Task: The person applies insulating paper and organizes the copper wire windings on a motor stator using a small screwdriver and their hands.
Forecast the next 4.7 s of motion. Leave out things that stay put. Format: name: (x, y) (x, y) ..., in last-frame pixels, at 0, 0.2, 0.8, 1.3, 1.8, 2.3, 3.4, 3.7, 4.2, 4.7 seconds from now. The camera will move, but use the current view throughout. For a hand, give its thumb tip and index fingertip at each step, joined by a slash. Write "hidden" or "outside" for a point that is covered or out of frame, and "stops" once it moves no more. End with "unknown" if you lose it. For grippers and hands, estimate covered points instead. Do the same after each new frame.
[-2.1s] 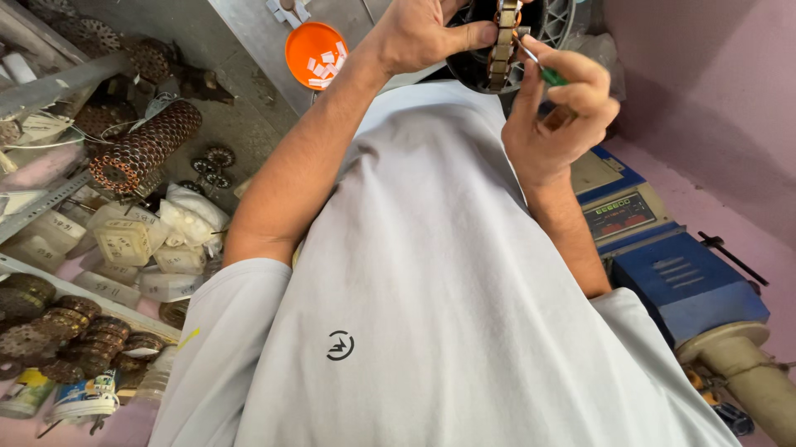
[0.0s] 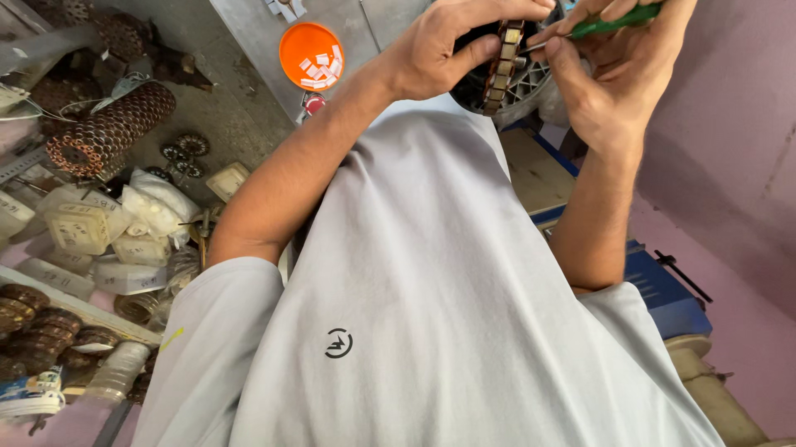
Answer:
green-handled screwdriver: (595, 26) (577, 29) (717, 57) (631, 93) (561, 123) (502, 147) (568, 94) (556, 91) (530, 104) (525, 104)
small white insulating paper piece: hidden hidden hidden hidden hidden (445, 106) (532, 61) (525, 57) (521, 56) (515, 55)
left hand: (501, 41)/(548, 2) (506, 46)/(532, 16) (429, 28)/outside (318, 63)/(306, 52) (314, 63)/(306, 55) (438, 101)/(438, 92) (478, 61)/(505, 7) (488, 57)/(531, 10) (496, 63)/(520, 28) (498, 50)/(519, 26)
right hand: (555, 32)/(616, 4) (556, 37)/(600, 17) (658, 36)/(710, 45) (587, 31)/(568, 46) (599, 38)/(566, 54) (461, 103)/(454, 101) (536, 68)/(547, 64) (530, 62)/(540, 56) (523, 65)/(536, 52) (516, 66)/(522, 52)

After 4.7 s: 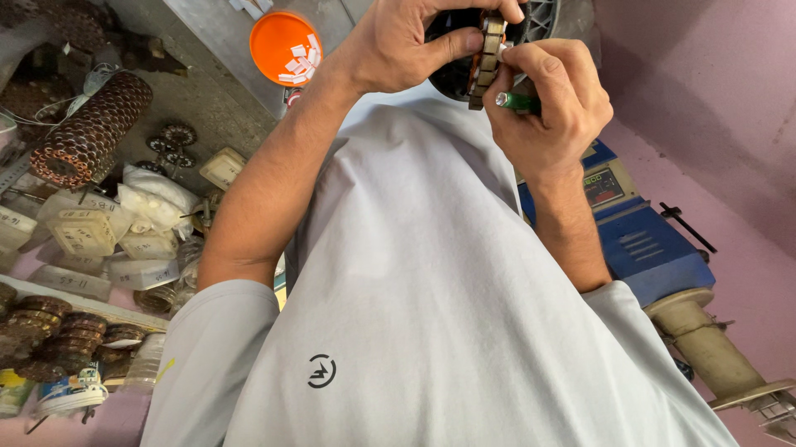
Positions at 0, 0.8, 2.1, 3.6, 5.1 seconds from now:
green-handled screwdriver: (516, 102) (548, 63) (535, 43) outside outside
copper-wound motor stator with shaft: (488, 56) (480, 60) (432, 102) (674, 54) (674, 54)
left hand: (484, 41)/(507, 14) (484, 52)/(502, 21) (462, 69)/(488, 26) (500, 28)/outside outside
right hand: (505, 60)/(510, 48) (504, 61)/(517, 52) (497, 53)/(518, 23) unknown

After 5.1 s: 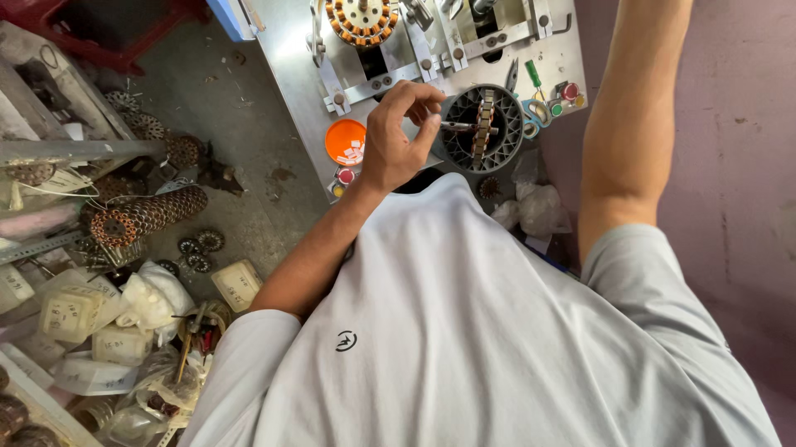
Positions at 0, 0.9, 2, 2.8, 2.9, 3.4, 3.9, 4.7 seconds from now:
bunch of white insulating papers: hidden (478, 159) (529, 145) (515, 138) (514, 137) (501, 142) hidden hidden
left hand: (436, 115)/(441, 96) (475, 149)/(479, 138) (467, 139)/(460, 133) (471, 131)/(463, 125) (469, 131)/(462, 126) (463, 134)/(456, 132) (461, 135)/(453, 133) (461, 141)/(453, 136)
right hand: (544, 3)/outside (479, 135)/(462, 136) (553, 96)/(537, 140) (528, 100)/(523, 121) (529, 101)/(525, 123) (522, 90)/(504, 134) (524, 102)/(525, 156) (522, 102)/(512, 160)

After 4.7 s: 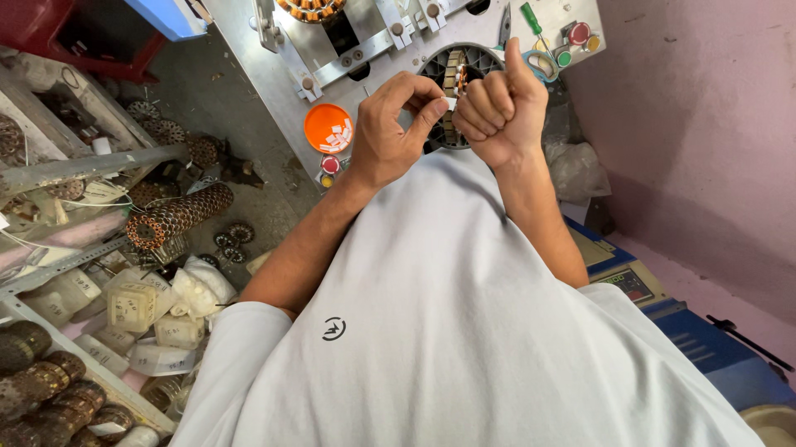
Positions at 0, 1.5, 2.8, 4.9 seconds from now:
small white insulating paper piece: (450, 103) (447, 102) (462, 114) (470, 117)
left hand: (445, 102)/(435, 98) (443, 102)/(447, 76) (453, 122)/(449, 113) unknown
right hand: (522, 41)/(516, 114) (485, 98)/(474, 99) (468, 116)/(475, 113) (475, 120)/(478, 110)

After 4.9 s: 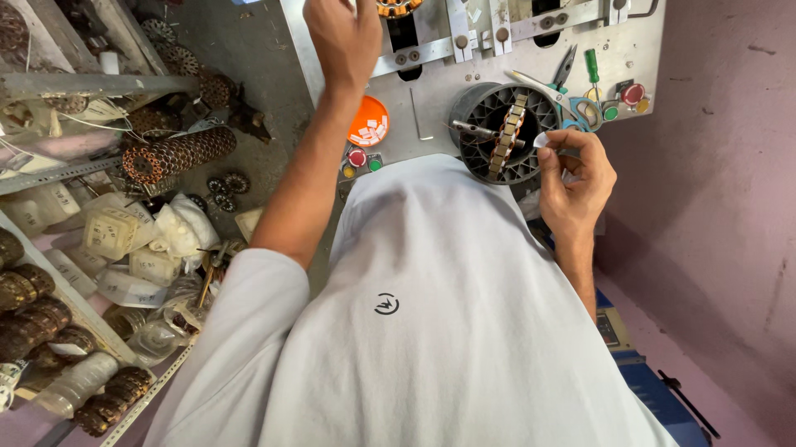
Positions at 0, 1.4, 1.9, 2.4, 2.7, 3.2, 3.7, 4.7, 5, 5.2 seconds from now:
copper-wound motor stator with shaft: (507, 134) (503, 136) (518, 115) (515, 118) (517, 117) (519, 113) (528, 99) stops
bunch of white insulating papers: hidden hidden (564, 162) hidden hidden hidden (538, 178) hidden hidden hidden
small white insulating paper piece: (541, 140) (512, 128) (525, 129) (518, 127) hidden hidden hidden hidden hidden hidden
right hand: (545, 145)/(551, 136) (521, 128)/(522, 125) (526, 140)/(542, 123) (519, 129)/(528, 126) (522, 125)/(528, 122) (525, 122)/(531, 123) (588, 118)/(531, 123) (545, 140)/(554, 141) (544, 139)/(553, 141) (537, 149)/(544, 147)

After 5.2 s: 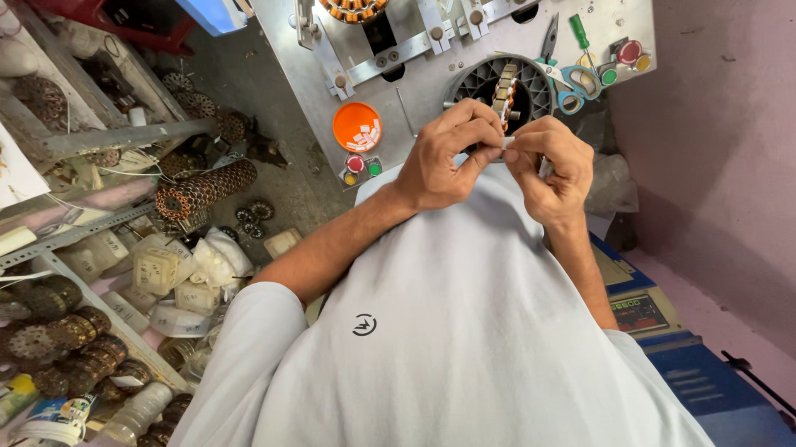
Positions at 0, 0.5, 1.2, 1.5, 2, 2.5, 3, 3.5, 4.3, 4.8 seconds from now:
copper-wound motor stator with shaft: (504, 97) (492, 114) (501, 121) (509, 107) (506, 118) (505, 119) (500, 116) (494, 122) (499, 94) (499, 94)
bunch of white insulating papers: hidden (550, 148) (554, 144) (556, 143) hidden hidden hidden hidden (532, 167) (533, 154)
small white insulating paper piece: (507, 143) (513, 112) (509, 124) (516, 118) (513, 126) hidden hidden hidden hidden hidden
left hand: (495, 148)/(493, 144) (500, 159)/(500, 77) (514, 164)/(514, 79) (499, 139)/(496, 94) (495, 129)/(498, 120) (491, 122)/(497, 118) (486, 122)/(489, 117) (487, 115)/(486, 117) (520, 161)/(521, 157) (514, 123)/(519, 104)
right hand: (508, 148)/(513, 145) (519, 120)/(526, 108) (516, 125)/(513, 116) (517, 126)/(528, 108) (511, 131)/(524, 123) (512, 126)/(518, 118) (511, 125)/(515, 118) (512, 124)/(519, 119) (580, 94)/(518, 123) (554, 115)/(525, 122)

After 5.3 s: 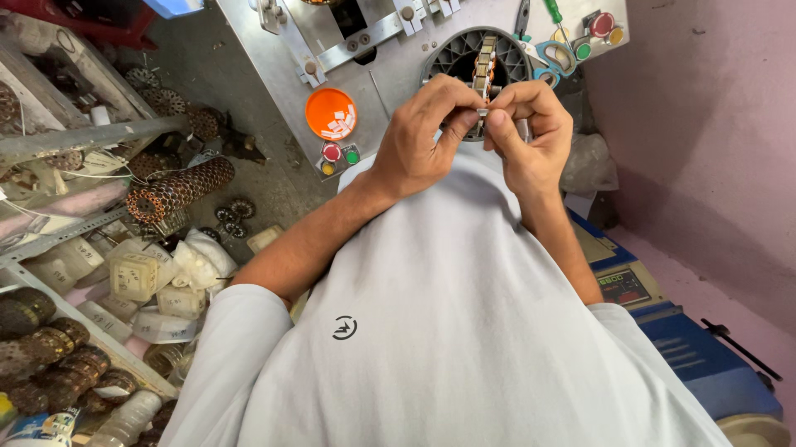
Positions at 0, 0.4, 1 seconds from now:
copper-wound motor stator with shaft: (483, 75) (483, 75) (479, 96)
small white insulating paper piece: (483, 113) (479, 129) (496, 79)
left hand: (474, 109)/(475, 106) (469, 124)/(470, 121) (490, 148)/(491, 38)
right hand: (494, 112)/(501, 106) (480, 122)/(495, 123) (500, 81)/(506, 71)

